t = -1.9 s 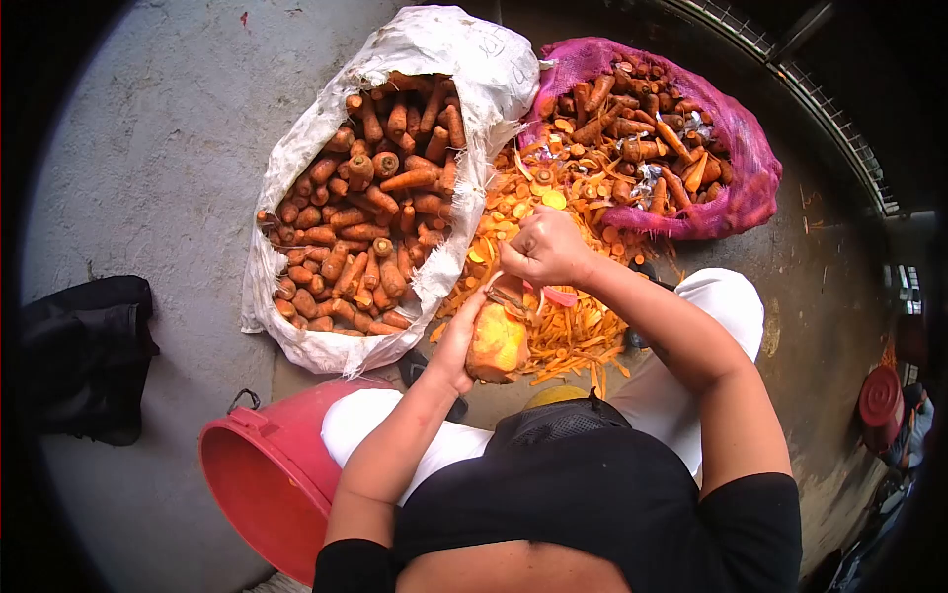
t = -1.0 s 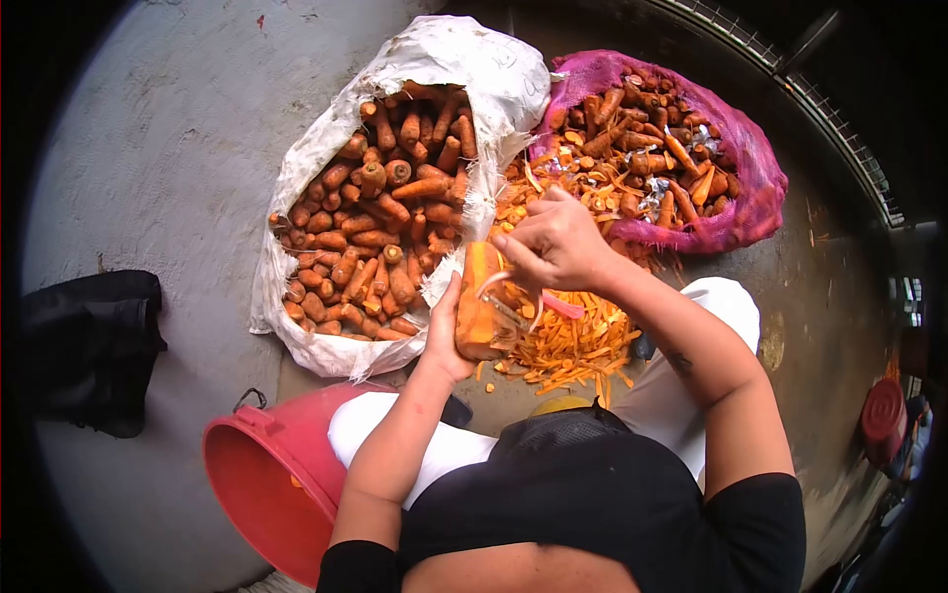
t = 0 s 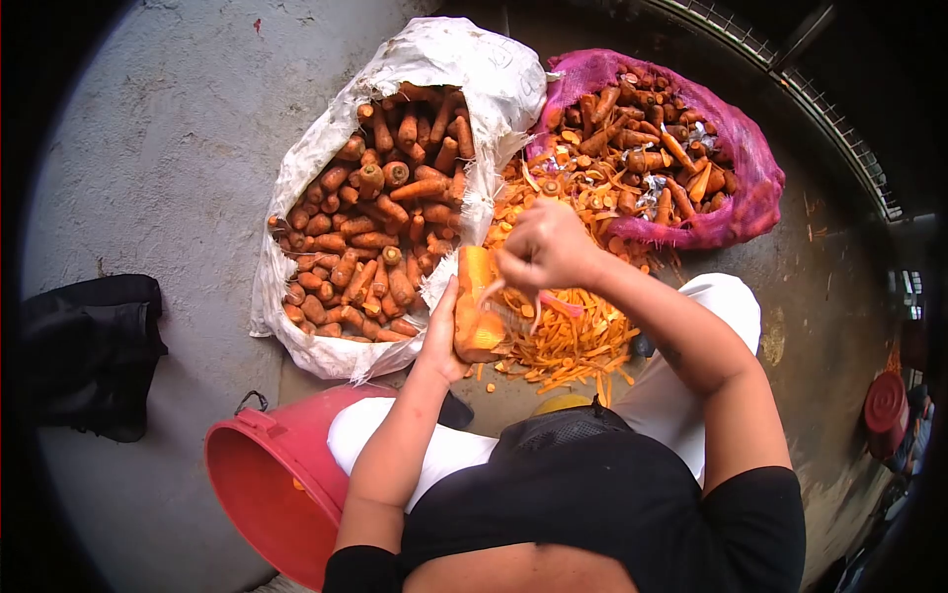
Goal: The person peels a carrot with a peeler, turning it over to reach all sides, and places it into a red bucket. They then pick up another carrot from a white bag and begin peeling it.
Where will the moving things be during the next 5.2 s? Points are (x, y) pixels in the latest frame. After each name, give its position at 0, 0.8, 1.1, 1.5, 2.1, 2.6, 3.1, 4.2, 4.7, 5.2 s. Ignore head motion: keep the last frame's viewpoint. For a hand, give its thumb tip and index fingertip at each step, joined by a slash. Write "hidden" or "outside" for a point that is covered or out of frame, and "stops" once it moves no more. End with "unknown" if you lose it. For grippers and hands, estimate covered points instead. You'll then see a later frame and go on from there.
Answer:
large carrot: (477, 307) (483, 308) (486, 316) (494, 322) (486, 308) (492, 324) (485, 304) (483, 299) (486, 298) (482, 315)
Y-shaped vegetable peeler: (511, 298) (514, 241) (506, 330) (546, 221) (514, 329) (542, 183) (514, 333) (513, 299) (509, 329) (533, 191)
left hand: (451, 277)/(492, 280) (453, 280)/(495, 287) (471, 283)/(506, 292) (468, 290)/(508, 304) (470, 281)/(511, 285) (466, 291)/(510, 303) (461, 274)/(506, 277) (460, 278)/(495, 277) (471, 278)/(503, 275) (454, 293)/(502, 295)
right hand: (505, 253)/(530, 266) (524, 206)/(539, 228) (498, 287)/(531, 292) (557, 196)/(574, 211) (504, 287)/(540, 291) (555, 168)/(568, 186) (507, 289)/(545, 295) (506, 249)/(540, 261) (501, 286)/(533, 291) (557, 166)/(559, 192)

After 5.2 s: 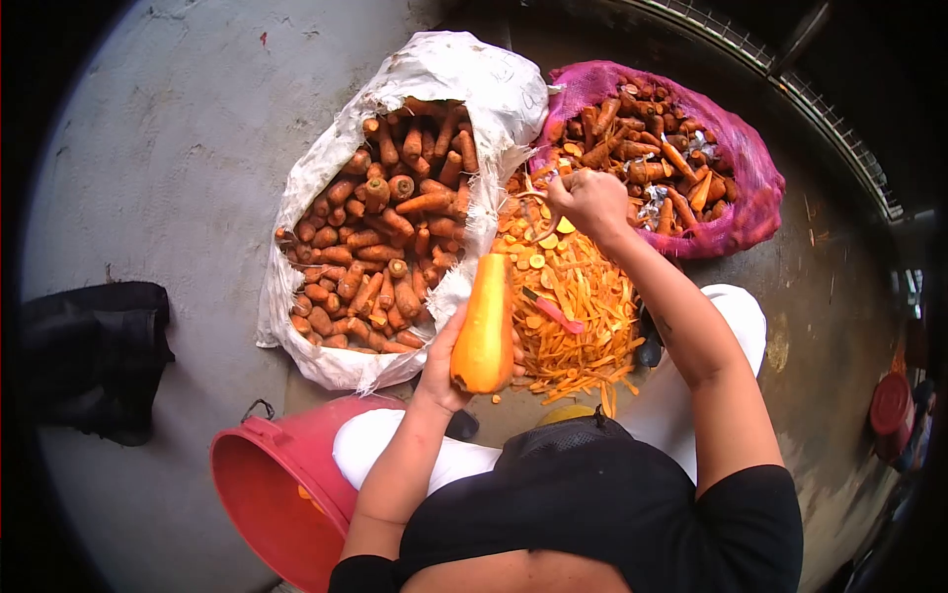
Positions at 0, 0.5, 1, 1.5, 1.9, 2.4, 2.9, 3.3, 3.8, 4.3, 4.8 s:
large carrot: (486, 326) (489, 310) (502, 342) (476, 312) (480, 331) (468, 322) (483, 327) (478, 339) (483, 326) (489, 349) (484, 329)
Y-shaped vegetable peeler: (535, 205) (510, 335) (554, 239) (511, 317) (506, 358) (515, 243) (509, 354) (530, 210) (514, 356) (532, 205) (513, 362)
left hand: (458, 304)/(505, 307) (476, 291)/(509, 291) (478, 322)/(517, 321) (452, 290)/(491, 286) (467, 310)/(501, 306) (438, 302)/(487, 295) (464, 309)/(499, 305) (452, 318)/(499, 317) (471, 305)/(507, 304) (466, 323)/(508, 319) (473, 308)/(506, 307)
right hand: (558, 180)/(561, 204) (502, 291)/(537, 299) (542, 205)/(559, 220) (502, 269)/(536, 278) (492, 314)/(522, 315) (523, 200)/(537, 230) (501, 302)/(533, 309) (549, 176)/(556, 199) (503, 313)/(538, 315) (551, 172)/(561, 192) (503, 319)/(538, 321)

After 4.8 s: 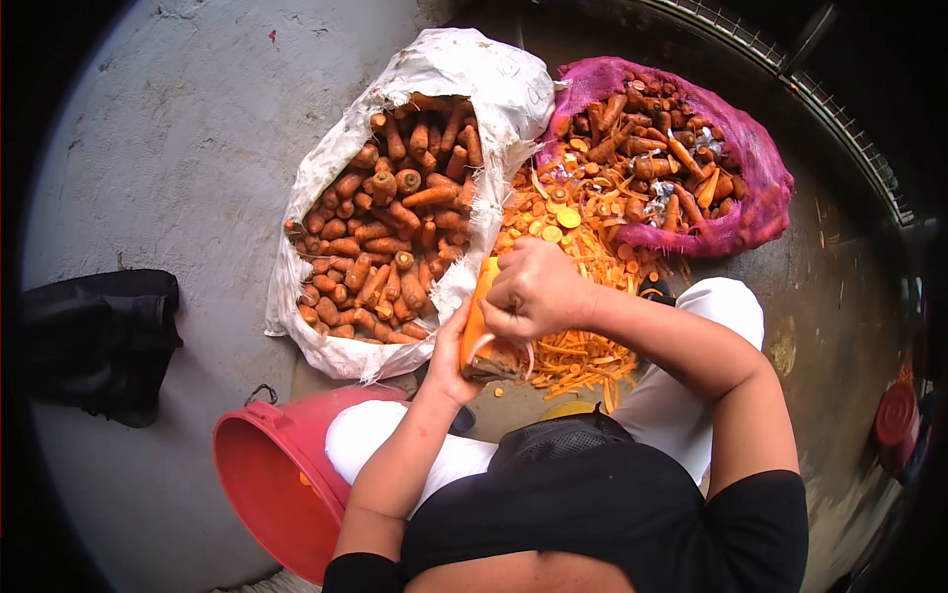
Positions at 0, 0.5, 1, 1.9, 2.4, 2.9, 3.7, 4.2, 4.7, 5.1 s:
large carrot: (477, 317) (473, 317) (481, 339) (488, 343) (473, 317) (488, 338) (478, 324) (477, 326) (487, 332) (484, 332)
Y-shaped vegetable peeler: (501, 348) (497, 347) (535, 209) (508, 285) (503, 310) (509, 258) (499, 348) (501, 224) (501, 340) (531, 206)
left hand: (466, 296)/(499, 296) (464, 291)/(500, 289) (457, 312)/(502, 310) (464, 309)/(505, 311) (442, 293)/(485, 291) (459, 305)/(507, 310) (461, 295)/(504, 299) (448, 303)/(492, 302) (464, 300)/(507, 307) (457, 307)/(508, 309)
right hand: (492, 305)/(527, 308) (490, 304)/(523, 307) (544, 177)/(564, 196) (504, 231)/(529, 248) (495, 259)/(523, 274) (510, 208)/(528, 229) (487, 302)/(521, 308) (519, 189)/(521, 210) (494, 299)/(523, 301) (543, 178)/(558, 203)

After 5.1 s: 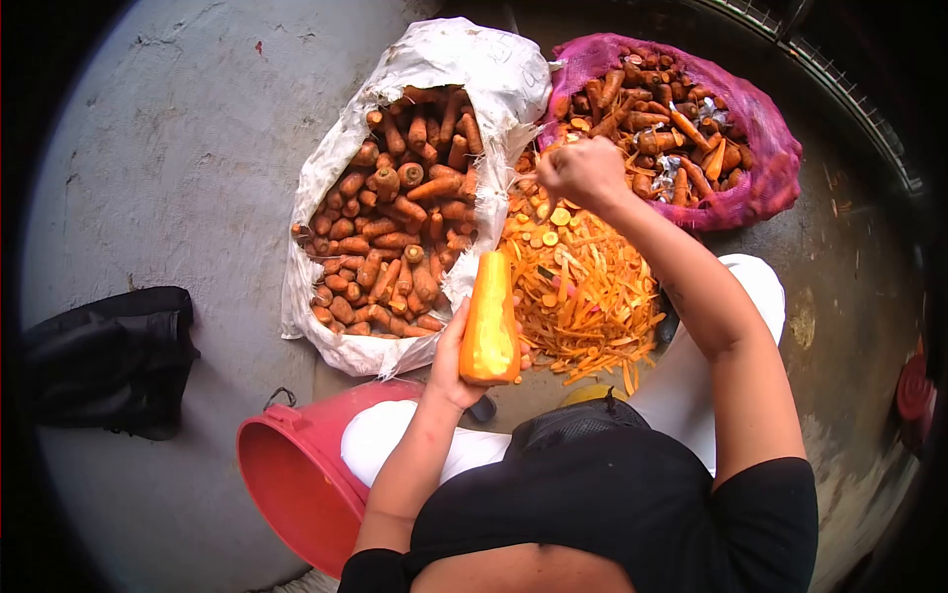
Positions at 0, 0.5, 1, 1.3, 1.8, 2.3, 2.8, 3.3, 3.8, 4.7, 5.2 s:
large carrot: (490, 322) (489, 319) (491, 321) (488, 320) (504, 332) (502, 318) (513, 330) (526, 341) (501, 316) (490, 311) (512, 332)
Y-shaped vegetable peeler: (530, 190) (510, 338) (521, 213) (509, 345) (513, 309) (521, 243) (522, 312) (575, 168) (524, 331) (507, 309) (558, 182)
left hand: (462, 298)/(513, 297) (467, 291)/(511, 299) (459, 299)/(507, 300) (468, 293)/(507, 292) (477, 295)/(514, 302) (477, 298)/(518, 302) (485, 299)/(525, 300) (500, 315)/(542, 322) (481, 290)/(518, 289) (461, 294)/(499, 286) (484, 304)/(536, 303)
right hand: (541, 160)/(558, 184) (498, 293)/(529, 297) (533, 181)/(550, 200) (493, 301)/(525, 302) (502, 271)/(532, 277) (518, 202)/(535, 221) (511, 270)/(542, 276) (584, 136)/(598, 157) (510, 286)/(541, 288) (501, 261)/(530, 271) (560, 151)/(577, 168)

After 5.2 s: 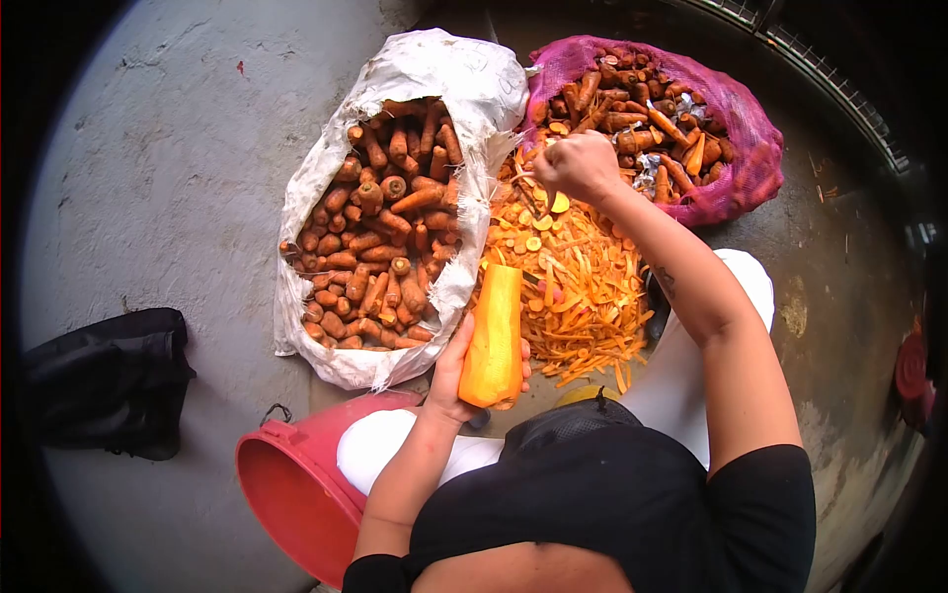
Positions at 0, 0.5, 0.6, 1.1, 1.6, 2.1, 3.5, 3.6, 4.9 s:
large carrot: (493, 338) (484, 328) (494, 338) (481, 328) (497, 342) (478, 325) (492, 330) (492, 335) (488, 339)
Y-shaped vegetable peeler: (533, 188) (498, 339) (503, 309) (489, 270) (503, 330) (498, 304) (507, 233) (520, 194) (497, 339)
left hand: (465, 313)/(515, 309) (458, 303)/(500, 304) (462, 308)/(506, 308) (452, 308)/(497, 308) (468, 307)/(510, 315) (445, 304)/(490, 302) (464, 308)/(518, 306) (466, 310)/(525, 305) (459, 310)/(512, 311)
right hand: (533, 157)/(552, 174) (485, 292)/(517, 297) (491, 261)/(521, 269) (488, 219)/(515, 233) (487, 282)/(519, 286) (484, 256)/(514, 270) (510, 192)/(534, 210) (529, 159)/(552, 177) (480, 292)/(517, 295)

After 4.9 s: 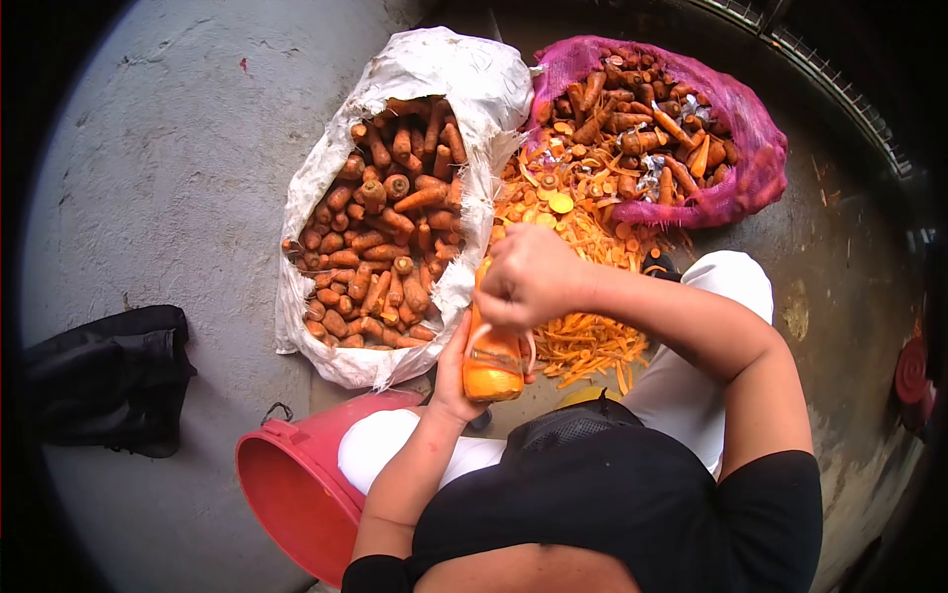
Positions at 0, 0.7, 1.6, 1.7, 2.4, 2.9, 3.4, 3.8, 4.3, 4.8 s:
large carrot: (492, 341) (482, 334) (497, 348) (482, 339) (426, 298) (420, 297) (428, 295) (434, 286) (492, 336) (530, 348)
Y-shaped vegetable peeler: (501, 341) (500, 274) (542, 186) (565, 202) (556, 273) (552, 240) (552, 240) (552, 240) hidden hidden
pink-handled knife: hidden hidden hidden hidden hidden hidden hidden (573, 302) (556, 297) (581, 274)
left hand: (463, 312)/(516, 313) (445, 309)/(502, 310) (470, 320)/(519, 317) (453, 314)/(511, 311) (416, 283)/(428, 278) (400, 286)/(422, 281) (399, 289)/(427, 281) (427, 287)/(424, 271) (515, 353)/(485, 317) (512, 359)/(531, 333)
right hand: (485, 294)/(521, 297) (496, 227)/(518, 240) (550, 170)/(569, 178) (572, 176)/(589, 185) (560, 260)/(574, 269) (542, 299)/(551, 286) (560, 296)/(569, 289) (545, 269)/(549, 269) (539, 269)/(520, 291) (555, 276)/(546, 280)

